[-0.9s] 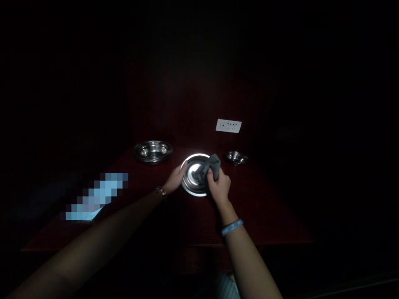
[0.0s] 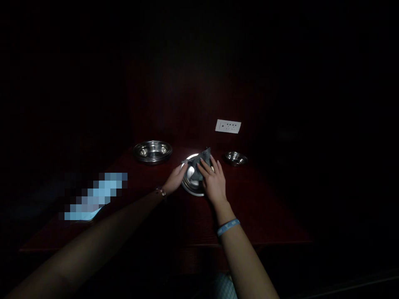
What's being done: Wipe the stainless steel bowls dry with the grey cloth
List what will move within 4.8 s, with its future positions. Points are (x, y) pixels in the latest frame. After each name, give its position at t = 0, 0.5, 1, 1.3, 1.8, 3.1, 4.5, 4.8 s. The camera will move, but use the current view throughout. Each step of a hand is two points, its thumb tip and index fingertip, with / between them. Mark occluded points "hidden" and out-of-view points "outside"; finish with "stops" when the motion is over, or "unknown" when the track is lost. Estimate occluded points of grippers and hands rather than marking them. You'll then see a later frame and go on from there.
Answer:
grey cloth: (201, 164) (205, 165) (202, 169) (196, 171) (191, 173) (198, 173) (194, 174) (191, 180)
right hand: (205, 176)/(195, 163) (205, 175)/(201, 163) (202, 175)/(202, 168) (198, 177)/(200, 176) (192, 176)/(192, 183) (205, 174)/(203, 162) (195, 178)/(192, 166) (187, 184)/(185, 172)

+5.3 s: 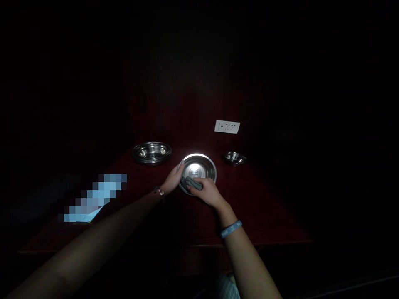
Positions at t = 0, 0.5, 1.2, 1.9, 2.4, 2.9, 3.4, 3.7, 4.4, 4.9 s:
grey cloth: (193, 184) (207, 170) (190, 179) (199, 180) (213, 168) (204, 171) (201, 179) (197, 182) (200, 174) (189, 179)
right hand: (187, 186)/(188, 189) (205, 170)/(204, 164) (193, 181)/(188, 173) (195, 180)/(196, 175) (214, 166)/(212, 163) (201, 173)/(199, 170) (199, 176)/(201, 178) (193, 178)/(191, 177) (201, 172)/(200, 167) (190, 179)/(187, 172)

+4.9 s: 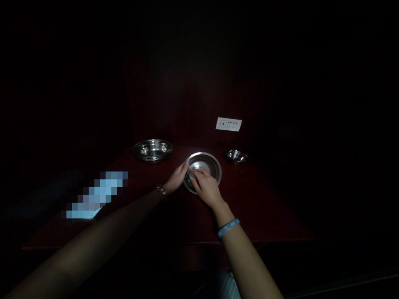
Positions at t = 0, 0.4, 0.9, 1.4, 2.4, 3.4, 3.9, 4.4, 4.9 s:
medium stainless steel bowl: (202, 173) (202, 173) (201, 172) (200, 172) (202, 172) (198, 170) stops
grey cloth: (190, 177) (190, 177) (188, 177) (187, 179) (196, 170) (189, 183) (199, 177) (229, 174) (220, 172)
left hand: (189, 160)/(195, 160) (190, 160)/(195, 160) (189, 159)/(194, 159) (187, 159)/(193, 158) (190, 160)/(195, 160) (184, 157)/(189, 159) (179, 153)/(186, 156) stops
right hand: (191, 177)/(188, 170) (190, 177)/(187, 172) (191, 177)/(188, 173) (190, 178)/(189, 178) (194, 174)/(194, 164) (183, 191)/(186, 176) (190, 176)/(191, 179) (240, 169)/(231, 164) (226, 162)/(222, 158)

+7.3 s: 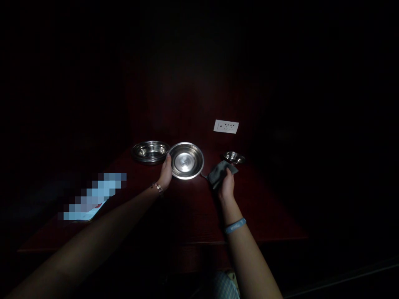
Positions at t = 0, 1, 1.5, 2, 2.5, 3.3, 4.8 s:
medium stainless steel bowl: (186, 160) (194, 167) (197, 169) (197, 168) (199, 166) (202, 166) (193, 169)
grey cloth: (220, 174) (217, 166) (212, 187) (205, 186) (200, 185) (208, 184) (208, 180)
left hand: (169, 153)/(173, 151) (179, 156)/(187, 158) (181, 158)/(188, 160) (185, 161)/(182, 151) (186, 165)/(185, 156) (189, 170)/(195, 165) (196, 180)/(202, 168)
right hand: (226, 167)/(228, 162) (222, 162)/(220, 153) (212, 162)/(204, 161) unknown

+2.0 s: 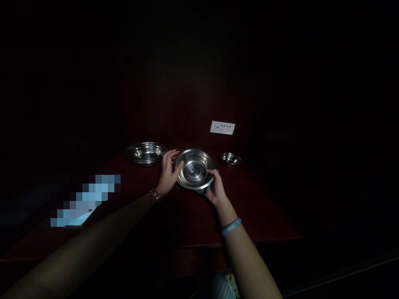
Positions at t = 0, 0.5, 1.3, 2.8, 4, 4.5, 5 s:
grey cloth: (202, 187) (197, 186) (206, 185) (206, 181) (205, 180) (208, 176) (208, 175)
left hand: (182, 162)/(179, 153) (183, 166)/(182, 157) (186, 171)/(192, 166) (193, 181)/(199, 169) (196, 191)/(203, 176) (198, 189)/(204, 178) (197, 184)/(205, 182)

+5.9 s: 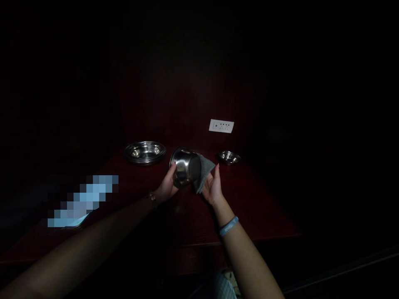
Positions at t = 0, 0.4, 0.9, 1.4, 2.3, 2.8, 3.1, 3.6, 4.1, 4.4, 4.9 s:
medium stainless steel bowl: (185, 168) (183, 169) (179, 168) (177, 167) (183, 172) (191, 171) (194, 170) (197, 170) (198, 171) (196, 172) (189, 171)
grey cloth: (204, 172) (202, 172) (193, 174) (189, 175) (188, 172) (190, 172) (193, 171) (194, 170) (196, 169) (196, 170) (199, 169)
left hand: (175, 159)/(192, 161) (170, 155)/(186, 155) (165, 157)/(177, 153) (165, 157)/(176, 152) (171, 157)/(187, 158) (182, 165)/(189, 160) (183, 167)/(191, 163) (183, 165)/(190, 159) (183, 163)/(188, 157) (184, 163)/(191, 158) (176, 159)/(186, 156)
right hand: (217, 160)/(196, 158) (214, 160)/(195, 157) (209, 162)/(192, 157) (200, 165)/(187, 161) (182, 183)/(177, 171) (180, 183)/(175, 173) (183, 181)/(177, 173) (184, 179)/(178, 171) (188, 176)/(183, 165) (194, 172)/(190, 160) (203, 168)/(200, 157)

